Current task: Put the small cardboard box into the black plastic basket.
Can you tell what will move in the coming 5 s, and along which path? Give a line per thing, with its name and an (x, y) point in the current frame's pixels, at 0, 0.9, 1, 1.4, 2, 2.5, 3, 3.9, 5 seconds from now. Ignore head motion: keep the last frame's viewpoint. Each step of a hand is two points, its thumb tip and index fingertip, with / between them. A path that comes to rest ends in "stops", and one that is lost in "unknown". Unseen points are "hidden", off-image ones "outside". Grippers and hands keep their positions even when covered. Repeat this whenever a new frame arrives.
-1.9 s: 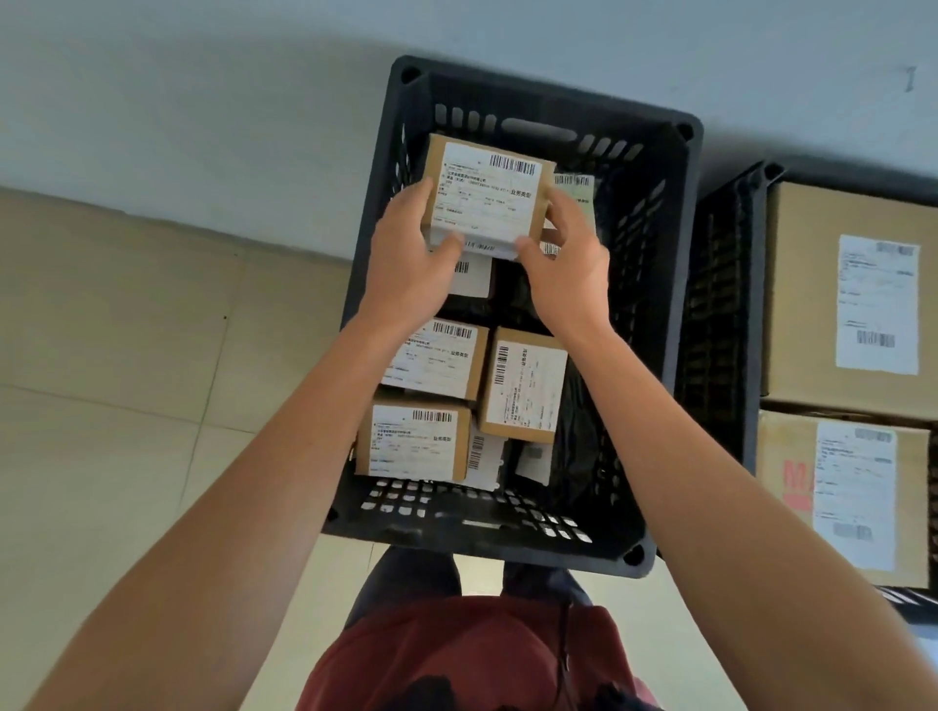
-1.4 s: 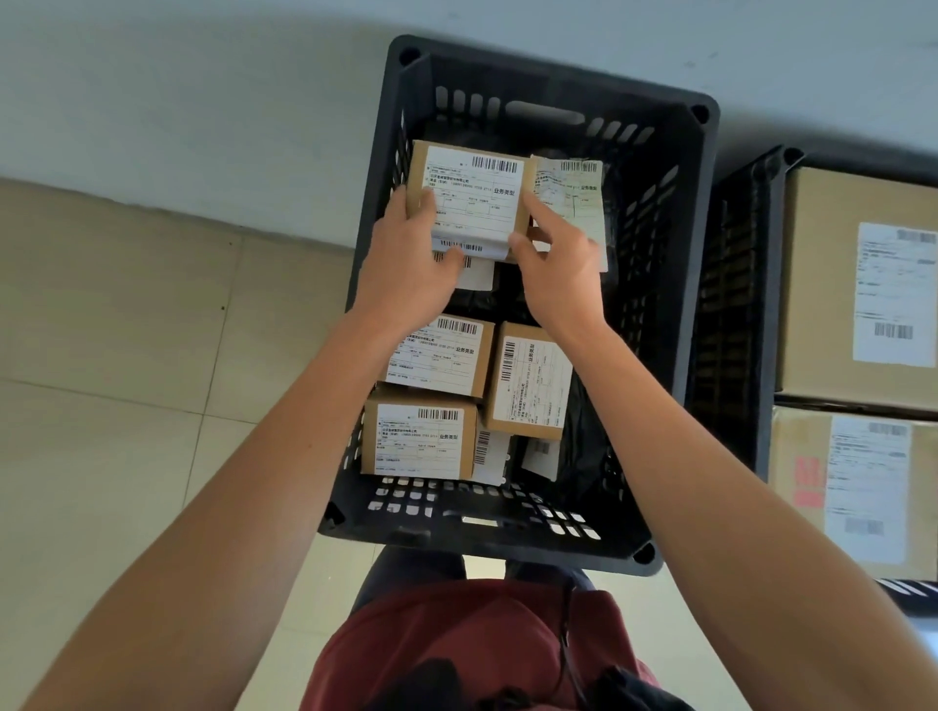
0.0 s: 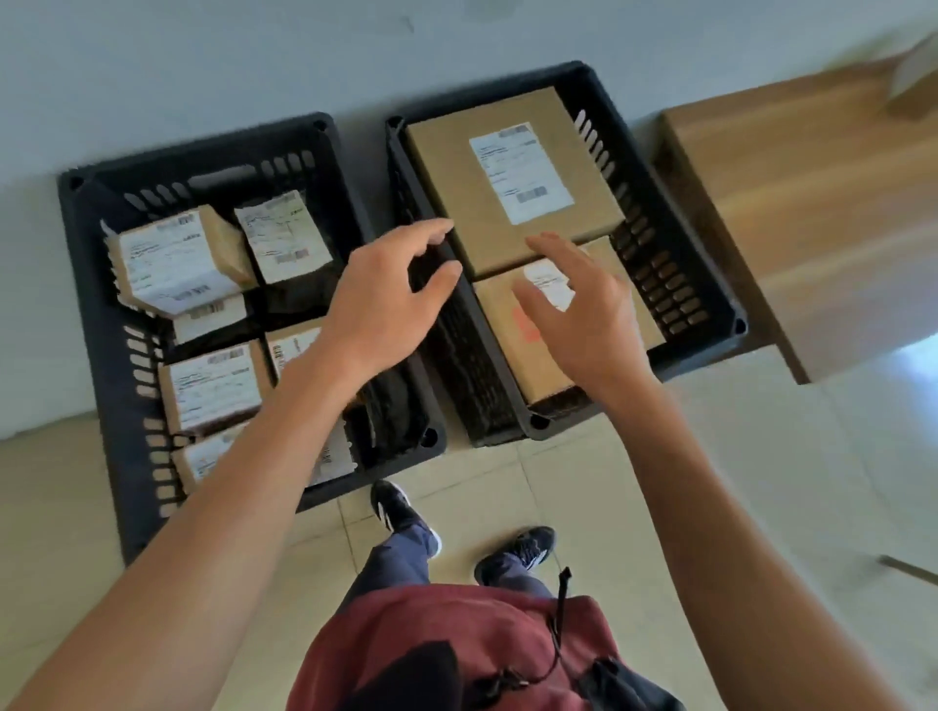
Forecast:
small cardboard box with white shipping label: (916, 76) (916, 76) (916, 76) (916, 76) (916, 76) (916, 76) (916, 76) (915, 87) outside
left hand: (452, 263)/(446, 218) outside outside outside outside outside outside outside outside
right hand: (519, 281)/(531, 237) outside outside outside outside outside outside outside outside

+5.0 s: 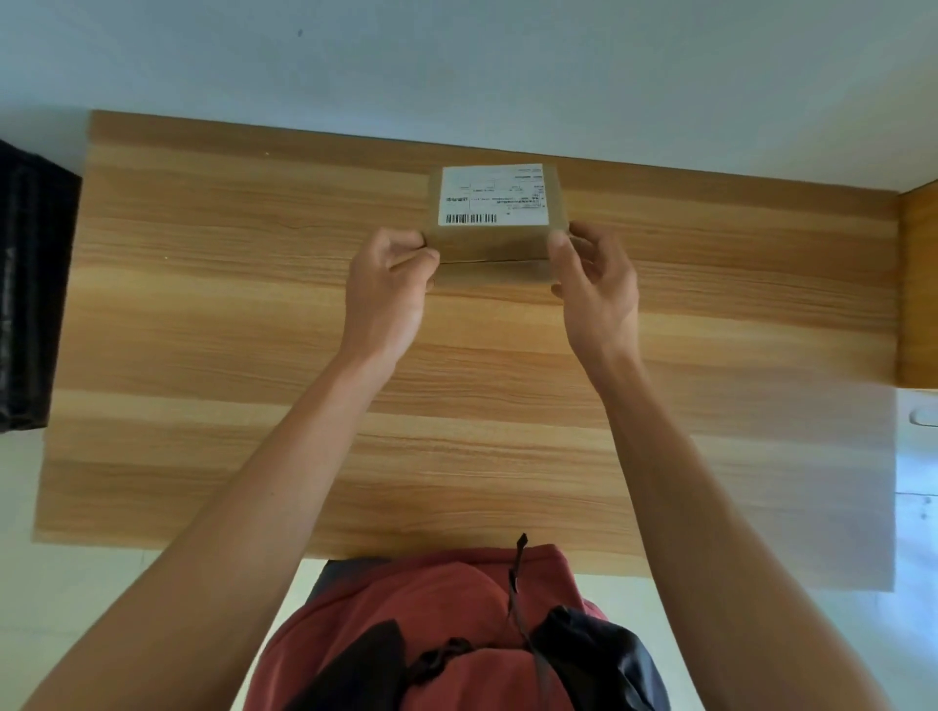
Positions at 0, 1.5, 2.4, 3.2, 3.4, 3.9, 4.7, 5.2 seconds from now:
small cardboard box with white shipping label: (494, 220) (478, 312) (454, 265) (185, 382) outside outside outside outside
left hand: (436, 253)/(431, 243) (427, 313)/(414, 226) (382, 347)/(349, 295) (77, 517)/outside outside outside outside outside
right hand: (556, 234)/(562, 229) (506, 237)/(473, 229) (533, 311)/(522, 258) (215, 438)/(215, 362) outside outside outside outside

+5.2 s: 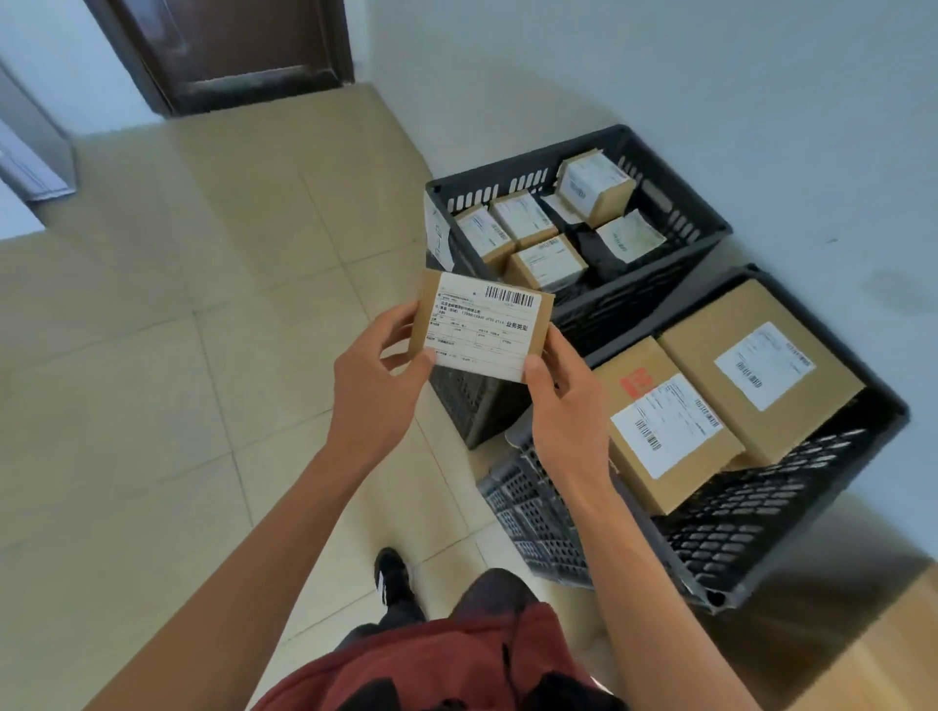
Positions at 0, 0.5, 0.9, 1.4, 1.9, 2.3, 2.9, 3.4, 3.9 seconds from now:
small cardboard box with white shipping label: (481, 325) (544, 235) (594, 212) (641, 211) (647, 217) (633, 224) (633, 228) (634, 218) (634, 218)
left hand: (426, 349)/(419, 300) (498, 239)/(510, 200) (554, 204)/(565, 183) (603, 189)/(623, 177) (613, 205)/(626, 202) (601, 220)/(605, 218) (589, 229)/(611, 211) (591, 203)/(613, 191) (574, 209)/(606, 191)
right hand: (533, 356)/(539, 315) (577, 267)/(592, 242) (611, 239)/(643, 228) (632, 232)/(667, 227) (644, 239)/(668, 229) (631, 263)/(655, 239) (630, 263)/(654, 240) (625, 236)/(651, 218) (618, 250)/(635, 225)

